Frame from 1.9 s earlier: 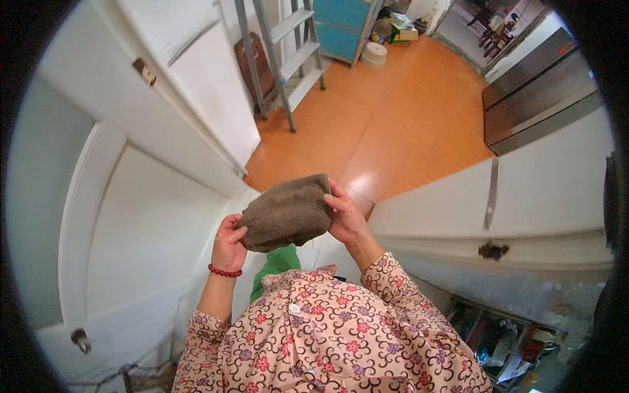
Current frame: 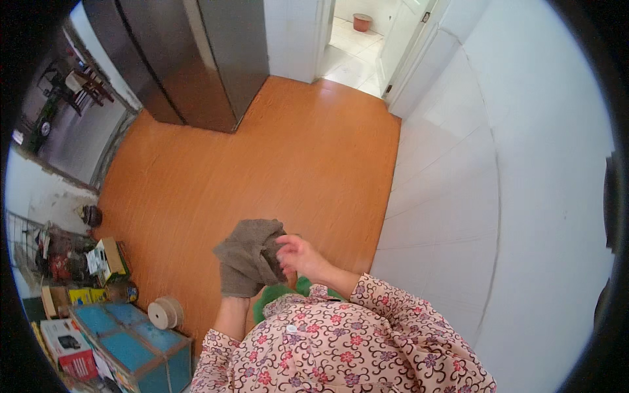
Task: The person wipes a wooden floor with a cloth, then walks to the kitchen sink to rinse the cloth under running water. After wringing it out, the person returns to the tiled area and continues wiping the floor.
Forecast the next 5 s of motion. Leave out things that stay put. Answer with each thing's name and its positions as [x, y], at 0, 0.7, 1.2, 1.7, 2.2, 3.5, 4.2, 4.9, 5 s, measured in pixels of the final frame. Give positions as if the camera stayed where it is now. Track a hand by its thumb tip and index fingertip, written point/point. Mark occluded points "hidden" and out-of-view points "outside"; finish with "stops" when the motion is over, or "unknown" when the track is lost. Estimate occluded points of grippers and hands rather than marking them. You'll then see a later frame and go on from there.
brown cleaning cloth: [252, 253] [293, 92] [318, 37] [326, 23] [349, 6] [355, 4] outside outside outside
left hand: [268, 245]/[267, 230] [295, 87]/[298, 85] [318, 30]/[319, 33] [331, 21]/[330, 23] [362, 9]/[360, 8] outside/[359, 0] outside outside outside
right hand: [278, 264]/[275, 245] [334, 102]/[335, 91] [367, 38]/[363, 30] [373, 35]/[369, 30] [386, 32]/[385, 32] [366, 8]/[364, 9] outside outside outside

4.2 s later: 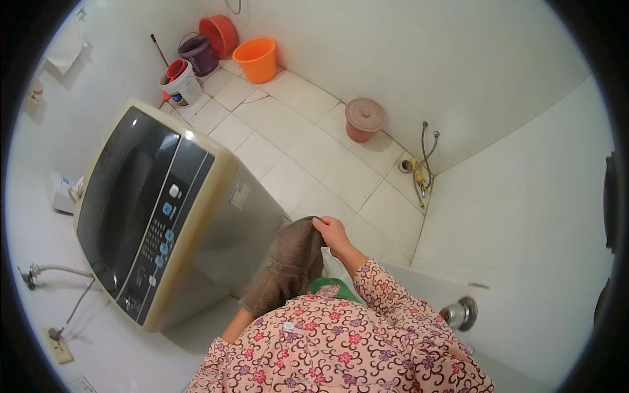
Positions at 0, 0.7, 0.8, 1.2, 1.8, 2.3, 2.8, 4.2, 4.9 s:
brown cleaning cloth: [293, 259] [296, 152] [299, 144] [312, 153] [315, 191] [323, 210] [312, 251] [267, 246] [282, 251]
left hand: [318, 249]/[317, 236] [307, 147]/[306, 146] [310, 137]/[307, 137] [316, 132]/[312, 135] [306, 175]/[304, 178] [319, 198]/[312, 206] [311, 251]/[304, 261] [252, 255]/[243, 263] [264, 253]/[258, 254]
right hand: [312, 220]/[312, 228] [311, 126]/[306, 137] [309, 121]/[305, 131] [313, 134]/[305, 140] [300, 173]/[302, 180] [297, 194]/[293, 199] [291, 228]/[291, 227] [278, 237]/[270, 238] [286, 243]/[281, 246]

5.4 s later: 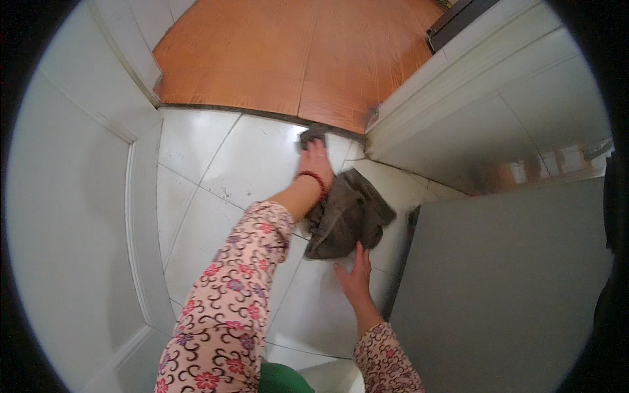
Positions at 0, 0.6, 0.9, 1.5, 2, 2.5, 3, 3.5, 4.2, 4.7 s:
brown cleaning cloth: [346, 214] [304, 226] [294, 224] [289, 311] [197, 204] [220, 231] [233, 209] [256, 294] [219, 227] [260, 294]
left hand: [327, 157]/[322, 145] [260, 218]/[257, 215] [306, 175]/[299, 151] [275, 279]/[286, 268] [174, 152]/[173, 133] [241, 181]/[253, 170] [248, 152]/[250, 135] [314, 305]/[328, 303] [190, 203]/[175, 183] [216, 273]/[215, 250]
right hand: [334, 266]/[360, 242] [318, 264]/[324, 260] [323, 226]/[346, 202] [298, 325]/[305, 303] [213, 250]/[211, 210] [239, 263]/[234, 249] [239, 252]/[246, 226] [268, 353]/[269, 337] [248, 262]/[244, 241] [299, 303]/[296, 291]

